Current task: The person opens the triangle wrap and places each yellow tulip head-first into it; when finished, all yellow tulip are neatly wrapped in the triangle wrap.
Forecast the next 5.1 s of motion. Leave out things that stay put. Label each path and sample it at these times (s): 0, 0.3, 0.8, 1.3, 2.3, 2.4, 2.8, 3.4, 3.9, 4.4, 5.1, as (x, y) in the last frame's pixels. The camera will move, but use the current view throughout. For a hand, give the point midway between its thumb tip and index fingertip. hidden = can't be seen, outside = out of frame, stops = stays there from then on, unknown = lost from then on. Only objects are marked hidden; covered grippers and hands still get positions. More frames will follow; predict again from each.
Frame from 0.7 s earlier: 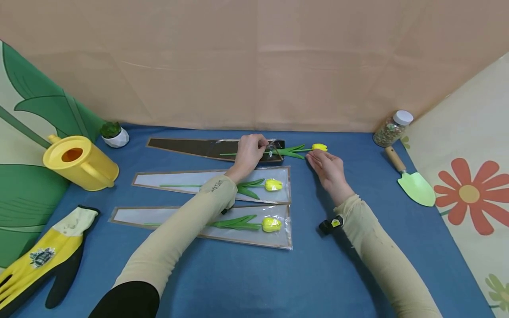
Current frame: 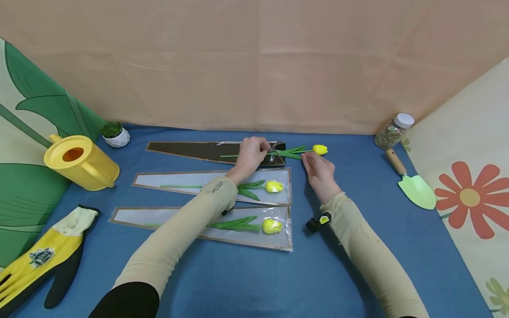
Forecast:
yellow tulip with green stem: (288, 153) (288, 152) (287, 152) (290, 150) (282, 151) (283, 151) (281, 151) (276, 152) (273, 151) (271, 151) (269, 152)
right hand: (305, 152) (305, 150) (304, 148) (303, 145) (295, 147) (295, 148) (294, 147) (287, 148) (283, 148) (279, 147) (276, 148)

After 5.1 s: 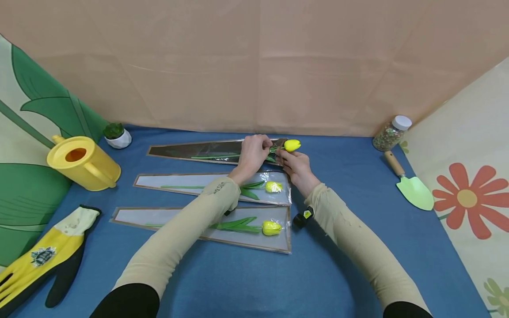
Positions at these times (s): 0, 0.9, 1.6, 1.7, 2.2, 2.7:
yellow tulip with green stem: (269, 154) (266, 156) (265, 159) (265, 159) (249, 158) (247, 160)
right hand: (276, 149) (287, 150) (295, 153) (293, 153) (281, 153) (281, 153)

